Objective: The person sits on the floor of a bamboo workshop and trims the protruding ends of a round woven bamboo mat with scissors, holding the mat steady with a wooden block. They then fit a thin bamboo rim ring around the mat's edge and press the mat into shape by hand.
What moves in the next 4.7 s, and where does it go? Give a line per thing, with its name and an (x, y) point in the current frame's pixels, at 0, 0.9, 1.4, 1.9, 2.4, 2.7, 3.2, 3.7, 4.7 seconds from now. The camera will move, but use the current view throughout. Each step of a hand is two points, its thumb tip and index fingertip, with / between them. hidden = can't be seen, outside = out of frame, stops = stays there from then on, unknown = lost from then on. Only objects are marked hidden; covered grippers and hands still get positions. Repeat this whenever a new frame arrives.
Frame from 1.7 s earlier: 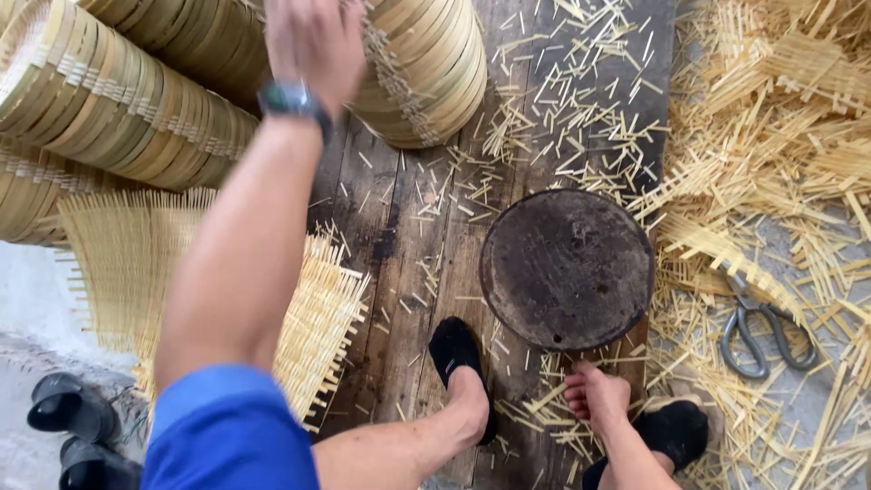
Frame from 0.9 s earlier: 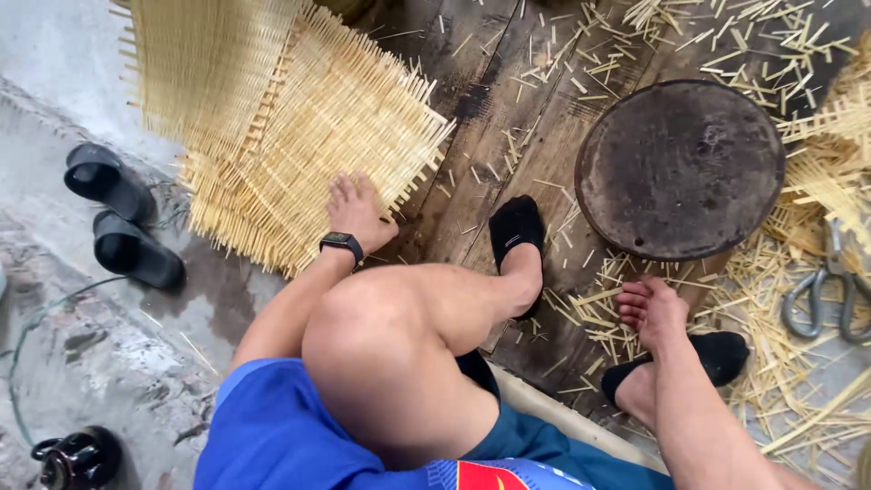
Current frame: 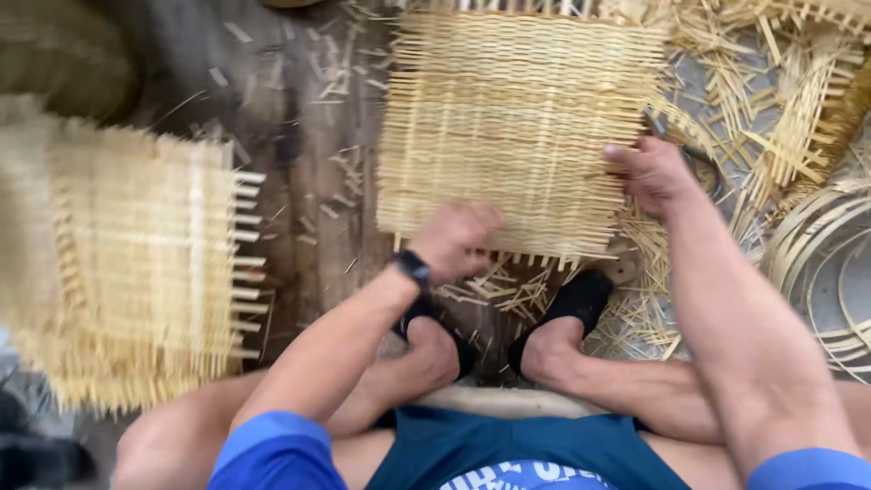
woven bamboo mat: (520, 133) (505, 125) (505, 97) (528, 112) stops
thin bamboo rim ring: hidden hidden hidden outside outside outside (660, 98) (615, 92) (545, 160)
bundle of bamboo rings: (823, 279) (823, 279) (823, 279) (843, 258) (837, 264) (825, 244) stops
left hand: (488, 250)/(494, 203) (482, 208)/(531, 139) (502, 222)/(532, 149) (508, 219)/(535, 146) (507, 218)/(534, 144) (526, 210)/(533, 131) (470, 15)/outside (424, 69)/(409, 44) (415, 109)/(425, 135)
right hand: (607, 150)/(609, 142) (639, 100)/(660, 93) (850, 270)/outside (770, 304)/(781, 298) (805, 352)/(808, 338) outside (772, 233)/(749, 193) (826, 50)/(776, 110) (682, 88)/(692, 132)

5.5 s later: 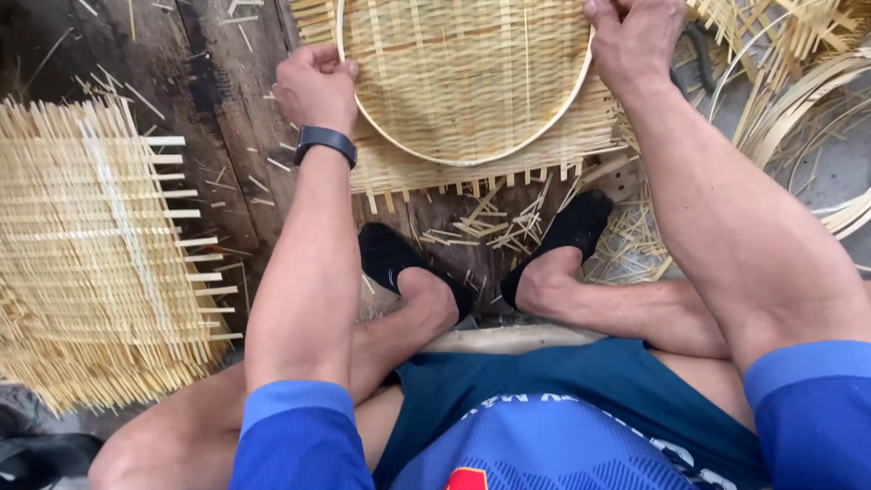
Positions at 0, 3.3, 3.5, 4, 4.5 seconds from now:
woven bamboo mat: (463, 68) (459, 68) (464, 48) (453, 52) (459, 76)
thin bamboo rim ring: (465, 41) (461, 74) (465, 53) (453, 53) (460, 76)
left hand: (349, 68)/(336, 59) outside outside outside outside
right hand: (596, 13)/(603, 16) outside outside unknown

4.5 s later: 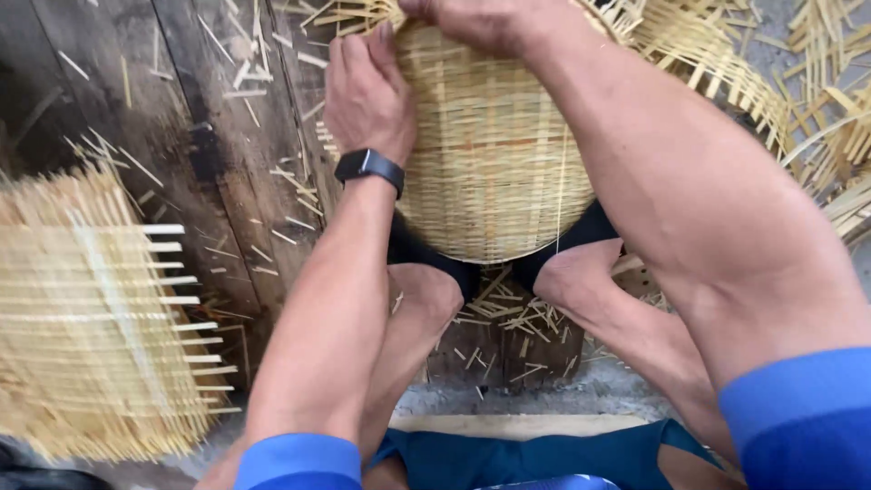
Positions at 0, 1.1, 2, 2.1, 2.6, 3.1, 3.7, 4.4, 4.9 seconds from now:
round dark wooden mold block: hidden hidden hidden hidden hidden (509, 130) (522, 153) (506, 152) (507, 145)
woven bamboo mat: (493, 136) (512, 135) (499, 111) (499, 111) (515, 0) (509, 130) (522, 153) (506, 152) (507, 145)
thin bamboo rim ring: (493, 133) (511, 133) (503, 118) (503, 118) (516, 14) (508, 138) hidden hidden hidden
large metal scissors: (727, 111) (727, 111) (727, 111) hidden hidden hidden hidden (701, 121) (692, 164)
left hand: (380, 26)/(370, 49) (363, 50)/(381, 75) (367, 152)/(353, 154) (365, 129)/(344, 128) (250, 85)/(270, 38) (400, 118)/(340, 99) (502, 195)/(421, 160) (566, 182)/(540, 113) (546, 187)/(547, 111)
right hand: (408, 8)/(422, 33) (377, 54)/(398, 47) (782, 269)/(782, 234) (693, 215)/(693, 185) (799, 45)/(725, 68) (677, 98)/(697, 70) (547, 179)/(531, 119) (682, 170)/(733, 131) (682, 208)/(695, 193)

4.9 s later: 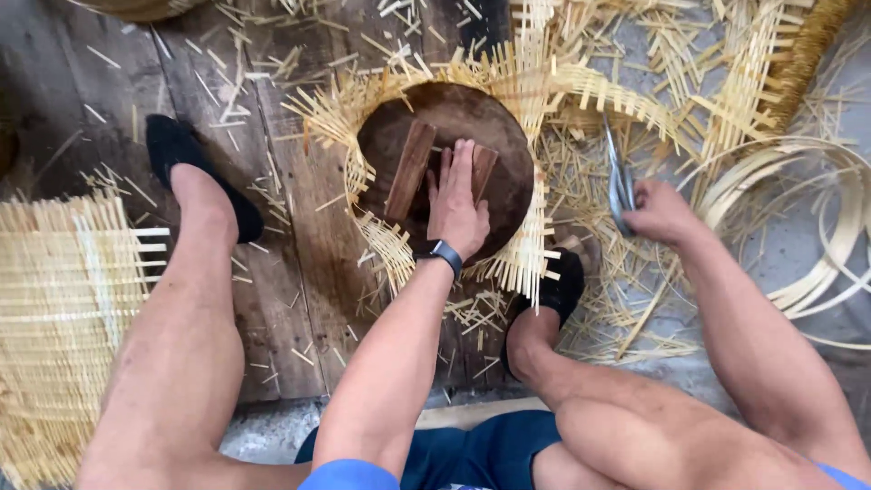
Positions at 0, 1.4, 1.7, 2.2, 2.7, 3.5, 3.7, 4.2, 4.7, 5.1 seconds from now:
round dark wooden mold block: (444, 174) (447, 182) (447, 186) (446, 185) (453, 192) (443, 197) (445, 202) stops
woven bamboo mat: (444, 174) (447, 182) (447, 186) (445, 185) (452, 192) (442, 197) (444, 202) stops
thin bamboo rim ring: hidden hidden (448, 186) (447, 188) (454, 195) (444, 199) (445, 204) stops
large metal scissors: (619, 184) (549, 145) (550, 136) (524, 118) (528, 119) (554, 150) (527, 136) (514, 134) (503, 128) (525, 131)
long frayed woven bamboo trimming: hidden hidden hidden hidden hidden (528, 86) (528, 86) (553, 107) (557, 103) (556, 92)
left hand: (480, 206)/(466, 142) (466, 226)/(478, 162) (458, 228)/(483, 175) (454, 233)/(484, 186) (462, 238)/(484, 200) (488, 193)/(403, 164) (497, 174)/(398, 173) (495, 205)/(408, 169) (492, 225)/(420, 164) (486, 243)/(439, 162)
right hand: (614, 222)/(627, 209) (560, 151)/(586, 136) (556, 158)/(595, 133) (549, 139)/(569, 110) (565, 134)/(578, 106) (571, 175)/(589, 177) (535, 160)/(575, 137) (533, 154)/(571, 134) (540, 150)/(559, 136) (548, 144)/(577, 132)

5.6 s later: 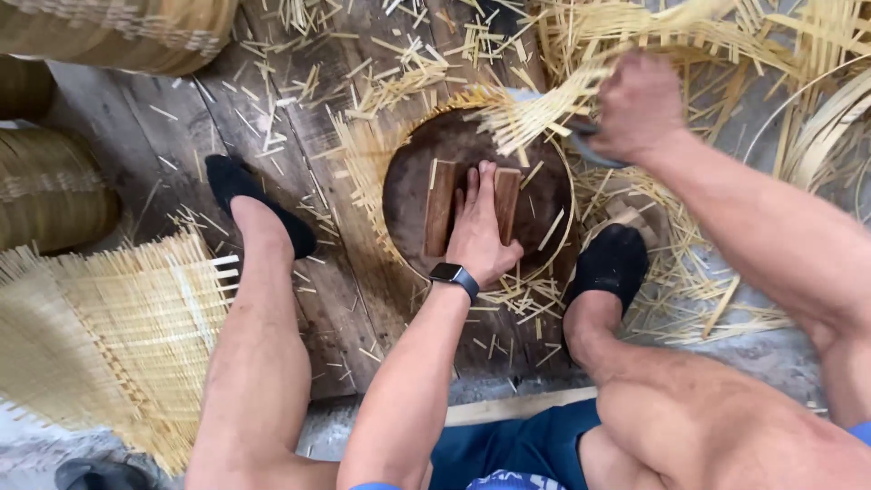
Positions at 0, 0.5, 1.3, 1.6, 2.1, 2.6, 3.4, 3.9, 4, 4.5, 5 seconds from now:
round dark wooden mold block: (476, 197) (472, 203) (455, 191) (453, 192) (473, 186) (474, 189) (472, 192) (472, 192) (472, 192) (472, 192) (482, 210)
woven bamboo mat: (476, 197) (472, 203) (455, 191) (453, 193) hidden hidden hidden hidden hidden hidden hidden
thin bamboo rim ring: (478, 200) (472, 204) (455, 193) (453, 195) (473, 187) (474, 189) (472, 192) (472, 192) (472, 192) (472, 192) (482, 210)
large metal scissors: (572, 120) (526, 112) (583, 120) (535, 126) (562, 122) (585, 88) (557, 102) (777, 9) (716, 34) (687, 84) (664, 122)
long frayed woven bamboo trimming: (578, 82) (565, 105) (562, 85) (552, 71) (599, 74) (643, 88) (633, 105) hidden hidden hidden (636, 14)
left hand: (514, 245)/(485, 164) (491, 249)/(496, 174) (483, 250)/(479, 197) (490, 168)/(454, 146) (529, 188)/(511, 165) (545, 212)/(519, 189) (529, 225)/(515, 207) (537, 234)/(522, 209) (535, 236)/(518, 211) (536, 223)/(515, 200) (474, 115)/(459, 104)
right hand: (575, 119)/(620, 91) (567, 109)/(596, 91) (614, 114)/(623, 107) (566, 120)/(605, 119) (587, 104)/(601, 78) (634, 106)/(634, 115) (636, 64)/(612, 69) (744, 62)/(732, 92) (721, 108)/(725, 126) (677, 12)/(706, 1) (646, 163)/(671, 141)

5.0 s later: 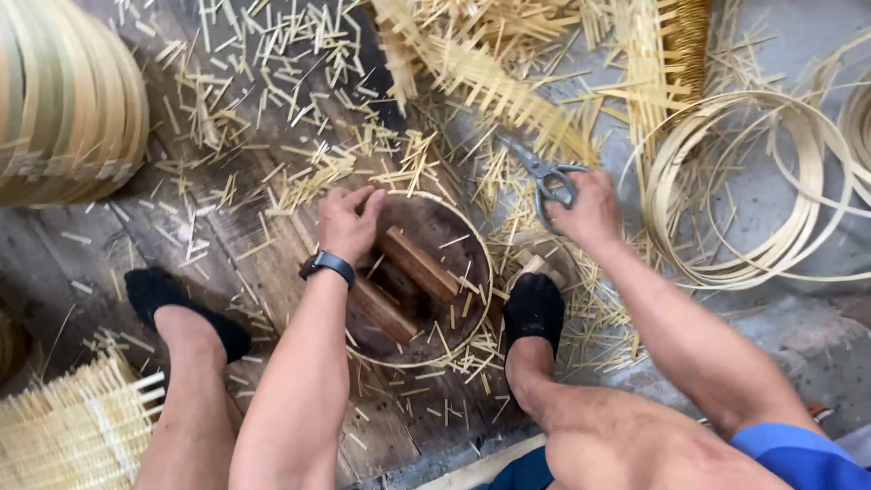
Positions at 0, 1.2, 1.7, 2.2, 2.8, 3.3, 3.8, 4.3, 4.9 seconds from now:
round dark wooden mold block: (406, 279) (412, 270) (422, 263) (409, 234) (405, 238) (357, 281) (326, 237) (348, 247) (451, 239)
woven bamboo mat: hidden hidden hidden hidden hidden (356, 217) (309, 189) (332, 192) (255, 231)
thin bamboo rim ring: (406, 279) (412, 270) (422, 263) (409, 234) (405, 238) (341, 256) (306, 220) (331, 226) (253, 235)
large metal scissors: (547, 177) (561, 166) stops
left hand: (383, 194)/(369, 186) (335, 270)/(325, 269) (369, 315)/(369, 321) (436, 305)/(433, 317) (437, 318)/(422, 324) (304, 328)/(276, 294) (273, 269)/(242, 226) (283, 252)/(274, 206) (96, 231)/(128, 237)
right hand: (543, 211)/(559, 190) (484, 249)/(488, 245) (497, 248)/(504, 247) (508, 226)/(511, 222) (508, 210)/(515, 205) (409, 193)/(391, 191) (325, 255)/(331, 210) (343, 266)/(343, 211) (491, 235)/(479, 211)

